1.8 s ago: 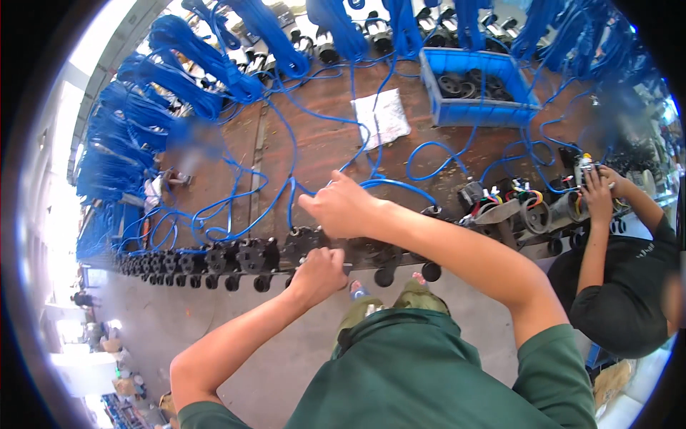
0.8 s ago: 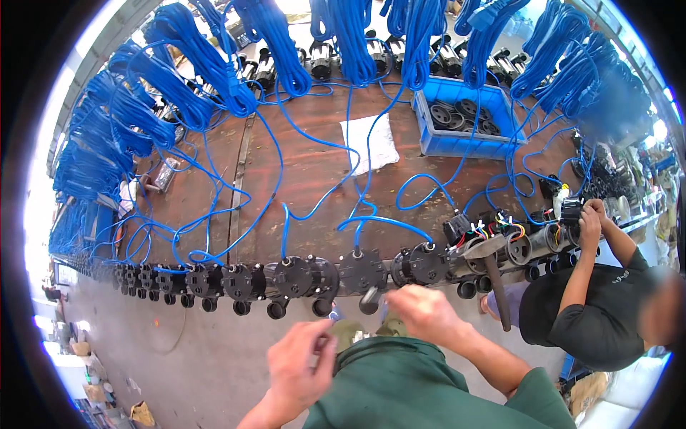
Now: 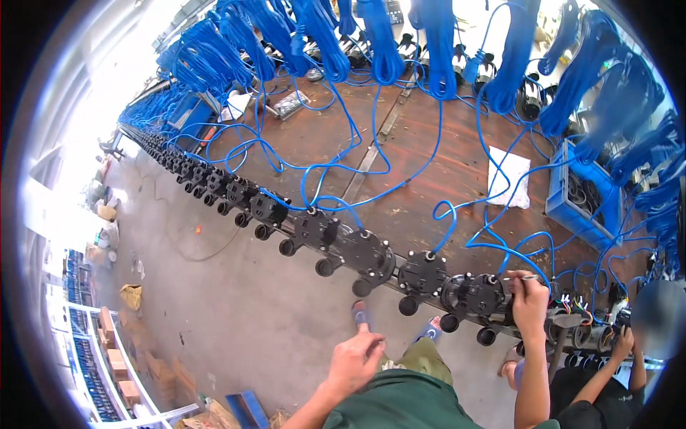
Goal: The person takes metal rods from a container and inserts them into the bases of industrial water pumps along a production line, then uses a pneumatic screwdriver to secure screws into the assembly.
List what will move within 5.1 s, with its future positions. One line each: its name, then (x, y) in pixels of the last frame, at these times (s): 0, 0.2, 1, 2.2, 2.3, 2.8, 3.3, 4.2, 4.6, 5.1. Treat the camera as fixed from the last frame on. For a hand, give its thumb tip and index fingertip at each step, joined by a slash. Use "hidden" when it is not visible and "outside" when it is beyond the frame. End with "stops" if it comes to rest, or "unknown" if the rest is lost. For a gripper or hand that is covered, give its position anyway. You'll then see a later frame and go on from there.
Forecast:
left hand: (383, 345)/(383, 339) (328, 332)/(330, 329) (267, 301)/(273, 297) (180, 254)/(184, 252) (168, 257)/(173, 257) (148, 237)/(152, 237) (148, 216)/(151, 218) (150, 149)/(151, 149) (153, 177)/(154, 178) (150, 185)/(151, 185)
right hand: (519, 279)/(513, 275) (513, 269)/(510, 267) (527, 279)/(523, 278) (215, 250)/(215, 247) (193, 238)/(194, 235) (175, 128)/(178, 127) (202, 127)/(204, 127) (151, 143)/(151, 141) (206, 125)/(206, 125) (203, 125)/(205, 125)

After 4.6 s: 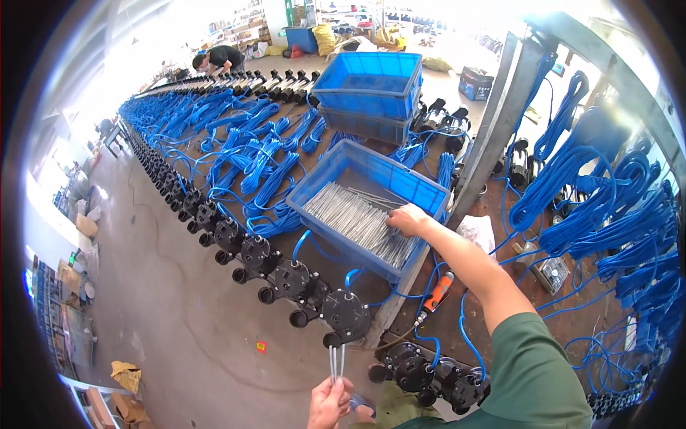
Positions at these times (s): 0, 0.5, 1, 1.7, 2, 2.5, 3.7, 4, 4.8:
bunch of long metal rods: (337, 367) (315, 386) (333, 423) outside outside outside outside outside hidden
small bunch of metal rods: hidden hidden (433, 257) outside outside outside hidden hidden hidden
left hand: (343, 380)/(349, 386) (327, 397)/(336, 399) outside outside outside outside outside outside unknown
right hand: (402, 227)/(397, 225) (392, 222)/(394, 223) (453, 276)/(448, 279) outside unknown

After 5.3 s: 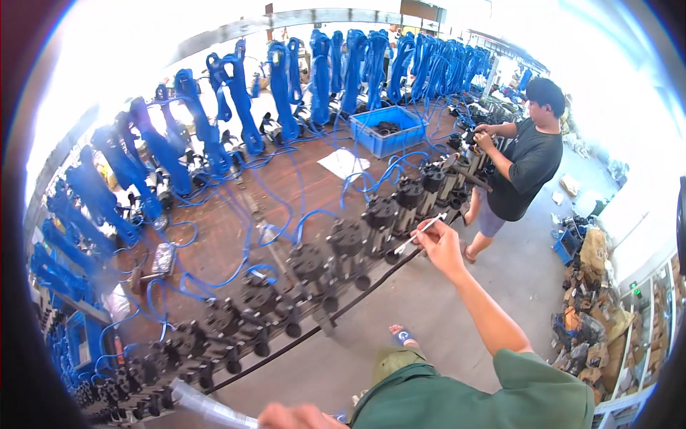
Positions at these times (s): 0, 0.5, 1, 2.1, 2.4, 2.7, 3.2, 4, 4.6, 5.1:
bunch of long metal rods: (220, 411) (395, 266) (407, 200) (430, 194) (431, 186) (416, 176) (420, 178) (418, 160) (421, 158) hidden
single long metal rod: (420, 233) (419, 199) (427, 207) hidden hidden hidden hidden hidden hidden hidden
single long metal rod: hidden hidden hidden hidden (436, 183) (439, 142) (432, 156) (431, 157) hidden hidden
left hand: (264, 426)/outside (395, 263)/(401, 258) (415, 198)/(419, 196) (433, 190)/(424, 188) (438, 180)/(434, 179) (426, 181)/(422, 183) (422, 182)/(421, 182) (420, 172)/(415, 171) (418, 166)/(417, 168) (419, 163)/(419, 164)
right hand: (417, 233)/(416, 229) (418, 201)/(416, 198) (435, 208)/(432, 206) (436, 179)/(428, 171) (450, 183)/(447, 179) (453, 141)/(449, 138) (443, 160)/(442, 156) (436, 159)/(428, 152) (439, 156)/(435, 151) (436, 151)/(426, 140)

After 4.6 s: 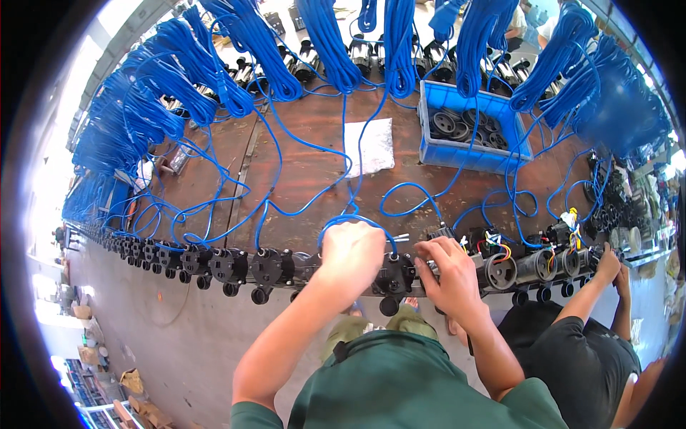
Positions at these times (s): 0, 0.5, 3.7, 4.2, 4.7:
right hand: (420, 262)/(421, 249) (406, 258)/(399, 229) (199, 339)/(192, 332) (135, 303)/(131, 299) (120, 269)/(119, 264)

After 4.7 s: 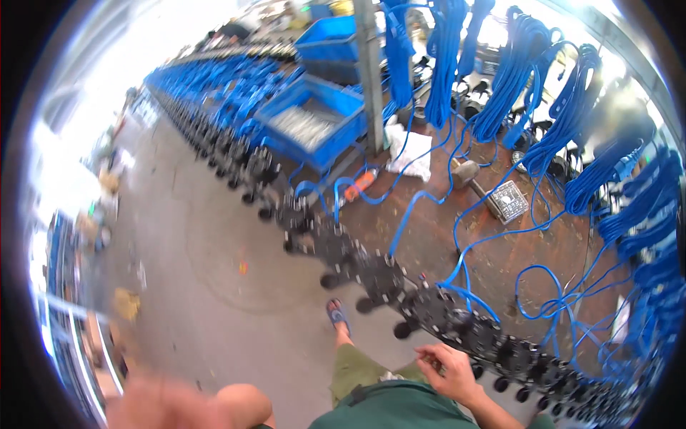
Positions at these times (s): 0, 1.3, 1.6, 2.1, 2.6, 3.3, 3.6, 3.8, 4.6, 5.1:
orange pneumatic screwdriver: (360, 184) (240, 150) (195, 356) outside outside (452, 331) (446, 327) (442, 324) (514, 349) (498, 319)
left hand: (101, 331)/(108, 313) (231, 145)/(222, 159) (204, 330)/(206, 348) outside (402, 311)/(402, 308) (403, 316)/(403, 310) (406, 322)/(407, 313) (402, 321)/(403, 312) (428, 305)/(432, 307) (422, 309)/(423, 308)
right hand: (420, 364)/(419, 352) (206, 346)/(201, 329) (219, 313)/(254, 302) outside/(416, 425) outside (421, 314)/(425, 305) (415, 311)/(417, 301) (415, 311)/(418, 293) (489, 337)/(503, 335) (478, 306)/(489, 308)

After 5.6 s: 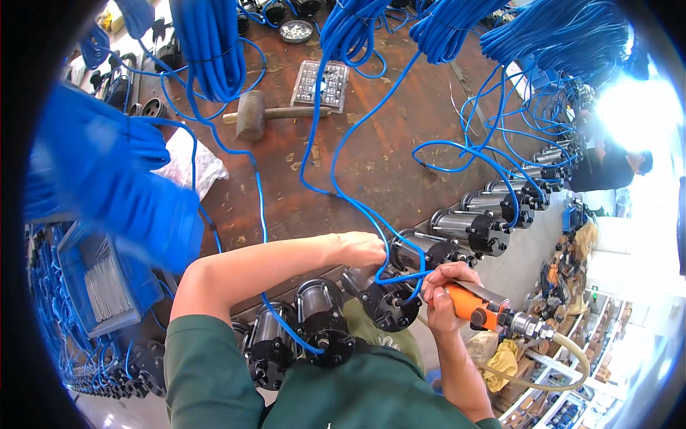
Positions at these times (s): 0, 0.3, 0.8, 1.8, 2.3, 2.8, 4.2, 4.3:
orange pneumatic screwdriver: (473, 306) (473, 296) (466, 294) (421, 314) (416, 302) (413, 317) (462, 302) (460, 302)
left hand: (368, 266)/(369, 263) (351, 258)/(358, 254) (343, 277)/(347, 271) (335, 263)/(330, 260) (359, 351)/(360, 347) (383, 290)/(385, 289) (390, 285)/(357, 303) (390, 282)/(352, 301)
right hand: (436, 286)/(441, 273) (435, 283)/(443, 266) (430, 281)/(438, 263) (377, 308)/(373, 298) (373, 317)/(360, 300) (379, 330)/(368, 329) (426, 314)/(417, 308) (425, 315)/(415, 308)

